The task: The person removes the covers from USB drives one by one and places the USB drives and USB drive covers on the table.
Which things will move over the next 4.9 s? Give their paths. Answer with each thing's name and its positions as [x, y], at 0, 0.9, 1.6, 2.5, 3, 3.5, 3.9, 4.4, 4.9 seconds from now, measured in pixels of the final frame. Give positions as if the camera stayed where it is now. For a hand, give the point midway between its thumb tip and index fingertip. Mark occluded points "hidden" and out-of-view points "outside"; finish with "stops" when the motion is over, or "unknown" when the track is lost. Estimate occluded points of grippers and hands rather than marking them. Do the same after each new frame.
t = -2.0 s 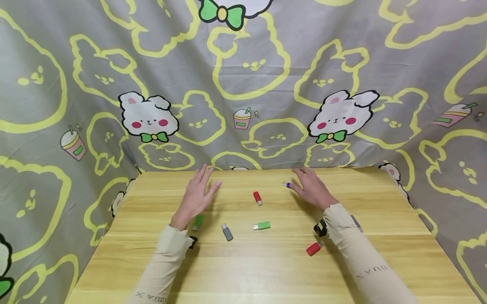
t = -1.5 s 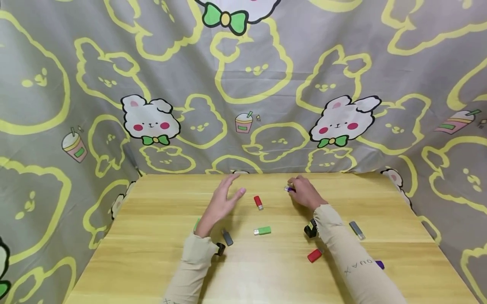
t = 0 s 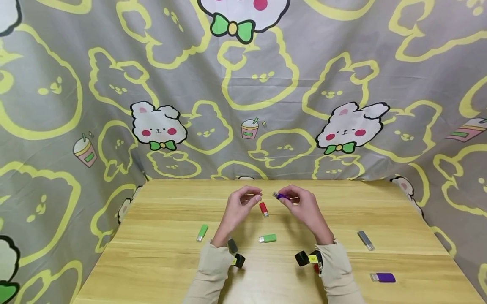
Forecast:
purple USB drive: [282, 197] [272, 203] [271, 204] [285, 204] [283, 192] stops
clear USB drive cover: [275, 194] [267, 203] [266, 204] [251, 199] stops
right hand: [280, 198] [271, 205] [270, 207] [284, 205] [285, 191] [282, 189] [282, 189] [284, 187] [289, 193]

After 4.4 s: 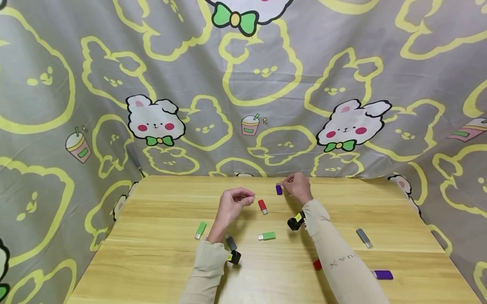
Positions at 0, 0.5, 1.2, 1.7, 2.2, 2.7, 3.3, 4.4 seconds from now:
clear USB drive cover: [252, 199] [252, 200] [257, 201] [269, 190] stops
left hand: [254, 199] [254, 200] [258, 201] [270, 190] [273, 190] [273, 190] [266, 187] [257, 194]
right hand: [284, 185] [289, 191] [298, 200] [319, 207] [334, 209] [338, 211] [335, 211] [344, 210]

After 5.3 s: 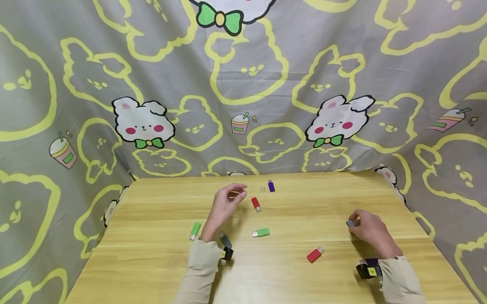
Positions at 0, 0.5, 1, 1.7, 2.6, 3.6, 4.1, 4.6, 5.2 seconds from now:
gray USB drive: [352, 223] [349, 214] [330, 195] [290, 187] [267, 193] [265, 197] [264, 198] [267, 198] [284, 193]
clear USB drive cover: hidden hidden hidden [286, 195] [259, 195] [259, 197] [258, 198] [253, 196] [245, 194]
left hand: [247, 192] [249, 192] [248, 193] [252, 193] [259, 195] [260, 197] [261, 198] [256, 195] [247, 194]
right hand: [353, 227] [348, 217] [327, 198] [291, 186] [271, 192] [264, 200] [264, 201] [269, 200] [285, 193]

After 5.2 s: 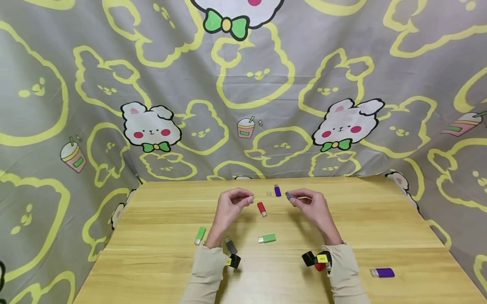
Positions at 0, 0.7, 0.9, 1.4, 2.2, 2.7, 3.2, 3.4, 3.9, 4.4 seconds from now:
gray USB drive: [291, 198] [298, 190] stops
clear USB drive cover: [251, 198] [252, 200] [252, 201] [252, 201] [260, 203] [267, 200] [286, 186] [290, 188] [290, 191] [290, 192]
left hand: [253, 198] [254, 200] [254, 201] [254, 201] [262, 205] [269, 201] [289, 186] [292, 186] [293, 190] [294, 191]
right hand: [292, 197] [300, 188] [299, 188] [300, 189] [307, 200] [318, 206] [337, 206] [343, 206] [357, 207] [358, 207]

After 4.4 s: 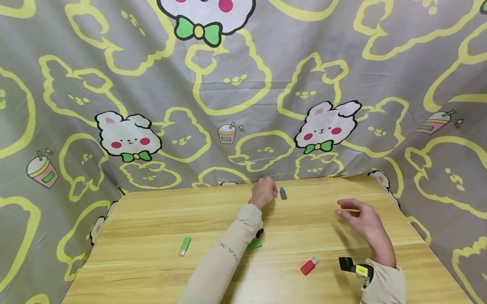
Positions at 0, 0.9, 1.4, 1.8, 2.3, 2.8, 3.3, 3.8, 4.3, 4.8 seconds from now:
purple USB drive: [369, 273] [369, 273] [369, 273] [369, 273] [369, 273] [363, 271] [359, 269] [329, 239] [291, 216] [264, 210]
clear USB drive cover: hidden hidden hidden hidden [357, 272] [357, 272] [353, 269] [326, 237] [288, 213] [260, 208]
left hand: [279, 194] [260, 193] [239, 199] [232, 199] [230, 198] [229, 199] [230, 199] [233, 201] [238, 202] [246, 206]
right hand: [340, 208] [332, 208] [325, 206] [319, 211] [344, 239] [362, 274] [360, 274] [331, 241] [293, 218] [264, 210]

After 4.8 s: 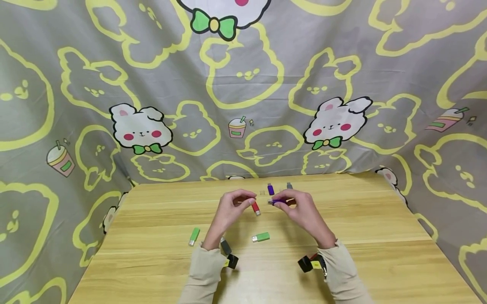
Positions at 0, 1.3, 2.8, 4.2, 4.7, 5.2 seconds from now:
purple USB drive: [277, 202] [267, 206] [276, 198] [252, 192] stops
clear USB drive cover: [270, 202] [261, 206] [228, 197] [229, 198] [230, 199] [236, 193]
left hand: [256, 199] [262, 207] [231, 197] [231, 198] [232, 199] [238, 193]
right hand: [274, 203] [266, 208] [276, 197] [252, 190] [253, 188] [269, 190]

